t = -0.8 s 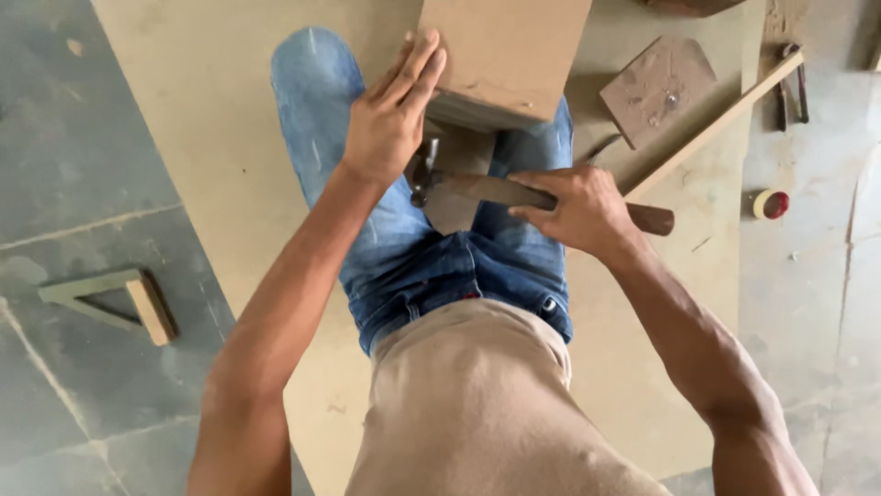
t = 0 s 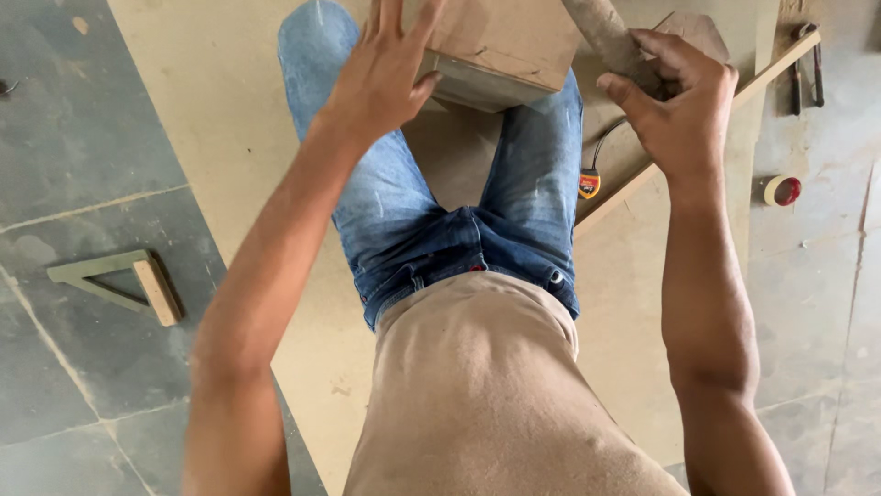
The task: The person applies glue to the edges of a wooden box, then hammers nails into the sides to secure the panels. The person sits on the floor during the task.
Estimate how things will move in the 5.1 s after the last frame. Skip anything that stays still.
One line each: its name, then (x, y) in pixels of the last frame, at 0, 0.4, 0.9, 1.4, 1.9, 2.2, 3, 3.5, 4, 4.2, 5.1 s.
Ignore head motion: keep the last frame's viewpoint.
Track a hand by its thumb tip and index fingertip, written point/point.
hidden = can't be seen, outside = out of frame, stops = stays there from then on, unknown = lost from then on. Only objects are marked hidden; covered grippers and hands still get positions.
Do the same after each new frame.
ball-peen hammer with wooden handle: (608, 39) (580, 101) (529, 162) (516, 155) (553, 145) (568, 109) (559, 116) (566, 107) (609, 109) (604, 111) (605, 125)
wooden box: (493, 44) (504, 44) (507, 37) (505, 36) (502, 32) (505, 25) (505, 23) (511, 11) (505, 40) stops
left hand: (439, 78)/outside (451, 69)/outside (449, 65)/outside (448, 66)/outside (450, 67)/outside (446, 65)/outside (443, 65)/outside (442, 67)/outside (498, 92)/outside (505, 80)/outside (491, 102)/(486, 7)
right hand: (605, 87)/(629, 41) (591, 149)/(612, 103) (535, 184)/(538, 141) (528, 182)/(530, 138) (570, 180)/(574, 168) (575, 165)/(594, 150) (561, 171)/(584, 148) (566, 156)/(591, 132) (589, 152)/(604, 151) (584, 152)/(600, 150) (590, 167)/(600, 169)

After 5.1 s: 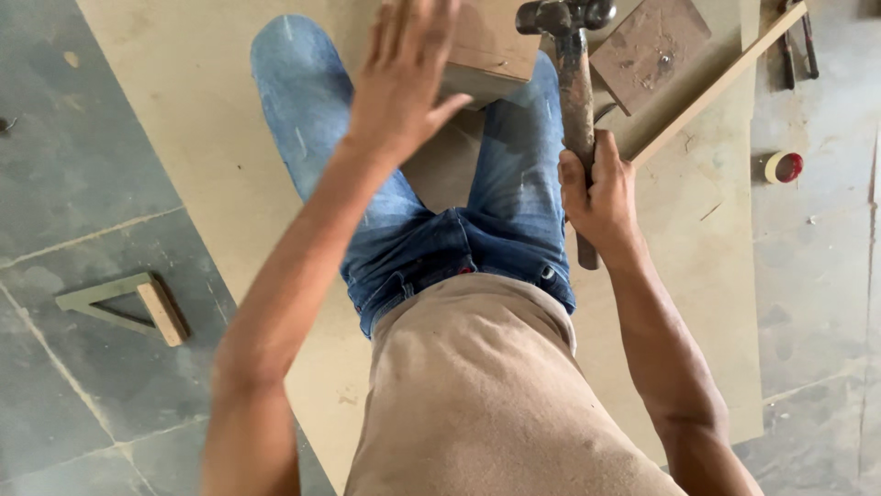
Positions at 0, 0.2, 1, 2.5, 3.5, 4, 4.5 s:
ball-peen hammer with wooden handle: (577, 110) (581, 114) (569, 129) (580, 110) (646, 133) (556, 116) (564, 119)
left hand: (463, 97)/(445, 3) (520, 93)/outside (461, 75)/(464, 10) (460, 70)/(463, 3) (462, 74)/(465, 6) (458, 73)/(461, 13) (403, 63)/(398, 15)
right hand: (565, 154)/(576, 156) (570, 155)/(580, 153) (570, 174)/(591, 155) (578, 169)/(603, 143) (610, 182)/(624, 174) (556, 161)/(578, 141) (561, 162)/(586, 141)

